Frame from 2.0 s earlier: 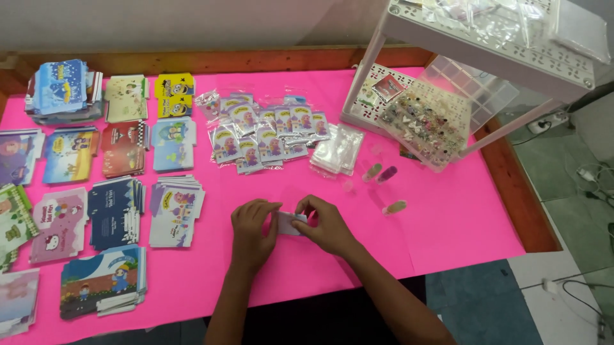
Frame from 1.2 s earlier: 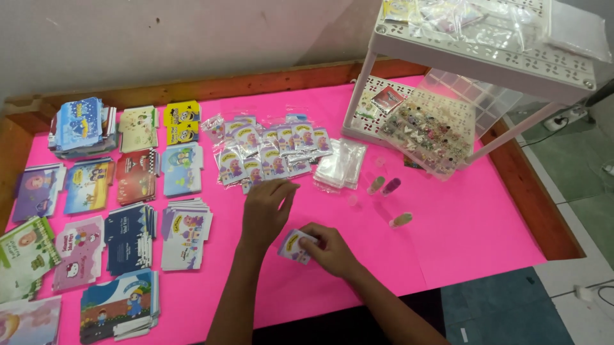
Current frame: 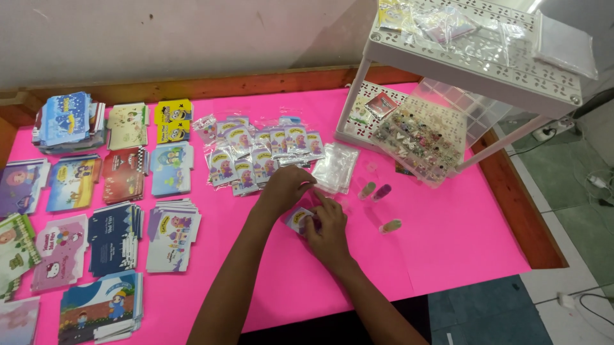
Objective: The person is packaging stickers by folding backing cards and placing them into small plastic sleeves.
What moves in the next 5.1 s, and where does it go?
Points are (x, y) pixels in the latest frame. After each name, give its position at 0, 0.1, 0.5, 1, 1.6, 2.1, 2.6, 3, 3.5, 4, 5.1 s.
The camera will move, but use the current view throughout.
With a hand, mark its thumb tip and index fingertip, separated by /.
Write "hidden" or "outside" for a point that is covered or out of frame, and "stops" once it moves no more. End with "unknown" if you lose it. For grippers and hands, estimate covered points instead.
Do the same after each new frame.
small folded purple cartoon card: (301, 221) (301, 219) (304, 222) (284, 251) (289, 242) (311, 217) (283, 201) (285, 202) (287, 210) (289, 207) (283, 225)
clear plastic sleeve: (318, 186) (318, 186) (272, 195) (264, 220) (273, 223) (275, 223) (277, 221) (278, 220) (279, 224) (282, 226) (282, 230)
left hand: (313, 185)/(314, 182) (311, 185)/(313, 182) (262, 199)/(267, 187) (258, 218)/(255, 204) (262, 221)/(269, 217) (273, 228)/(274, 223) (280, 231)/(281, 224) (279, 230)/(283, 223) (280, 227)/(283, 226) (280, 228)/(273, 208) (277, 225)/(271, 208)
right hand: (308, 218)/(310, 216) (308, 218)/(311, 215) (311, 219)/(310, 218) (286, 247)/(282, 247) (291, 241)/(288, 239) (319, 214)/(312, 207) (285, 204)/(287, 200) (285, 209)/(291, 205) (294, 212)/(297, 209) (297, 208)/(298, 206) (286, 211)/(284, 207)

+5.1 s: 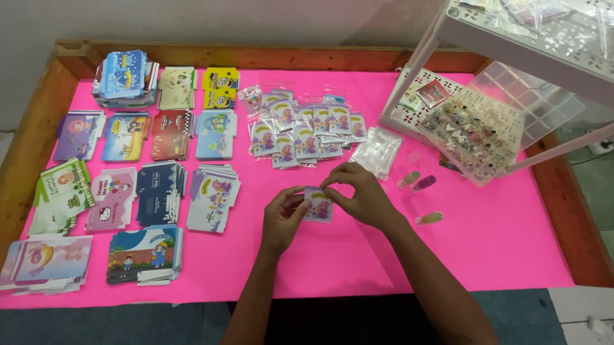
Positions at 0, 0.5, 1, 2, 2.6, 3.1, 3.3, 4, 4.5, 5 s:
small folded purple cartoon card: (318, 205) (313, 217) (311, 219) (322, 165) (314, 137) stops
clear plastic sleeve: (316, 209) (313, 214) (311, 215) (322, 161) (314, 134) stops
purple cartoon card with white back and flaps: (210, 201) (210, 201) (210, 201) (210, 201) (210, 201) (210, 201) (210, 201) (205, 199) (271, 180) (324, 205)
left hand: (310, 204)/(307, 187) (308, 202)/(303, 187) (307, 202)/(303, 186) (283, 192)/(288, 185) (304, 196)/(302, 195) (248, 187)/(230, 176) (232, 197)/(220, 191) (213, 195)/(212, 194) (275, 206)/(269, 201) (321, 222)/(307, 204)
right hand: (324, 191)/(322, 186) (315, 212)/(318, 201) (317, 207)/(316, 201) (332, 151)/(334, 147) (320, 142)/(322, 138) (311, 221)/(308, 217) (312, 223)/(308, 218) (313, 223)/(310, 219) (323, 215)/(315, 201) (338, 212)/(331, 203)

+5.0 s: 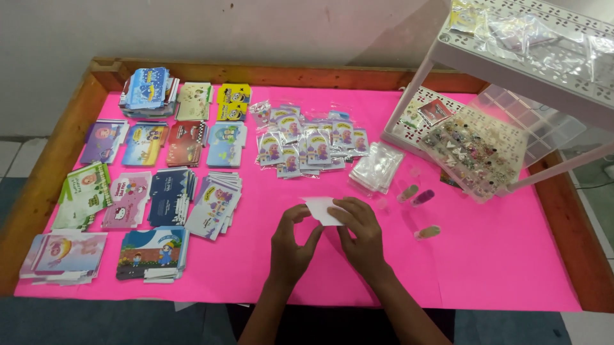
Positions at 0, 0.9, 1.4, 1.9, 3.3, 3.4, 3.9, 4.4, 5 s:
left hand: (321, 227)/(308, 209) (312, 238)/(310, 234) (314, 230)/(311, 226) (313, 231)/(309, 225) (321, 232)/(310, 224) (316, 233)/(310, 224) (318, 239)/(318, 232) (311, 244)/(307, 232) (315, 241)/(314, 240)
right hand: (338, 218)/(331, 208) (327, 236)/(325, 233) (326, 230)/(328, 222) (327, 229)/(328, 221) (331, 231)/(329, 224) (330, 230)/(328, 223) (329, 233)/(328, 223) (330, 236)/(325, 233) (328, 236)/(327, 231)

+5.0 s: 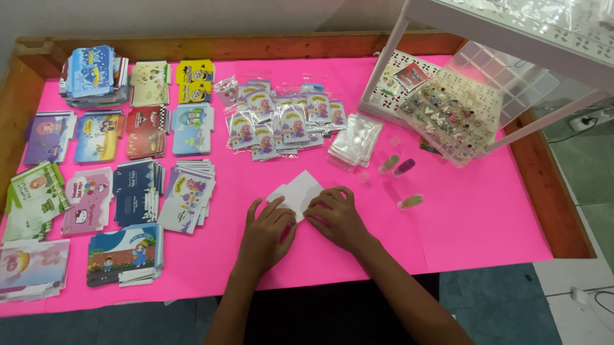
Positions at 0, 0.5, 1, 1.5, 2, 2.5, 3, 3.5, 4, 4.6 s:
left hand: (295, 225)/(294, 224) (294, 223)/(289, 223) (293, 220)/(289, 220) (294, 218)/(291, 218) (293, 216)/(293, 203) (294, 215)/(291, 195) (299, 218)/(286, 185) (290, 218)/(289, 192) (289, 216)/(284, 191) (291, 217)/(287, 206)

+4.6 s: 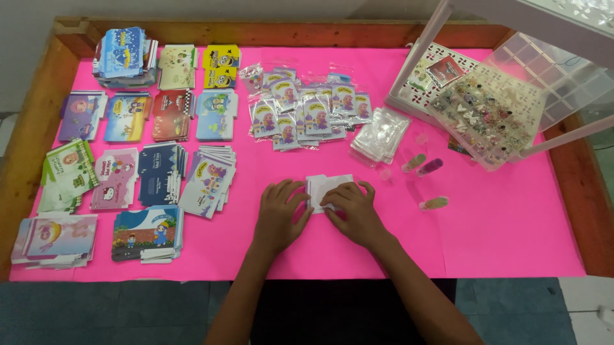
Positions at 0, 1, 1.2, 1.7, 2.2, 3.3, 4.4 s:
purple cartoon card with white back and flaps: (328, 193) (319, 186) (319, 186) (313, 190) (309, 191) stops
right hand: (328, 210)/(323, 205) (335, 194)/(342, 176) (340, 189)/(351, 162) (327, 201)/(325, 179) (317, 212)/(310, 203) (319, 211)/(317, 191) (321, 216)/(317, 195)

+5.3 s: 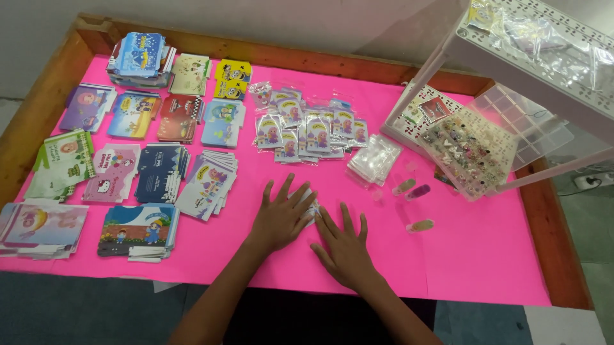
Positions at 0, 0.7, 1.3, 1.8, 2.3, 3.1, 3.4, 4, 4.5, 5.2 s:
yellow-green glue stick with white base: (420, 225) (420, 225) (420, 225) (420, 225) (420, 225) (418, 225) (403, 231) (338, 208) (320, 214) (334, 207)
left hand: (312, 216)/(315, 192) (315, 216)/(315, 192) (294, 199)/(297, 181) (299, 211)/(296, 203) (307, 216)/(306, 212) (301, 215)/(309, 205) (308, 217)/(308, 204) (311, 214)/(310, 204) (303, 216)/(309, 207) (307, 220)/(312, 209)
right hand: (312, 245)/(316, 213) (311, 233)/(316, 210) (313, 225)/(318, 220) (324, 212)/(324, 210) (338, 194)/(337, 191) (411, 224)/(428, 229) (411, 227)/(414, 226) (329, 213)/(335, 208) (307, 219)/(315, 214) (323, 210)/(330, 204)

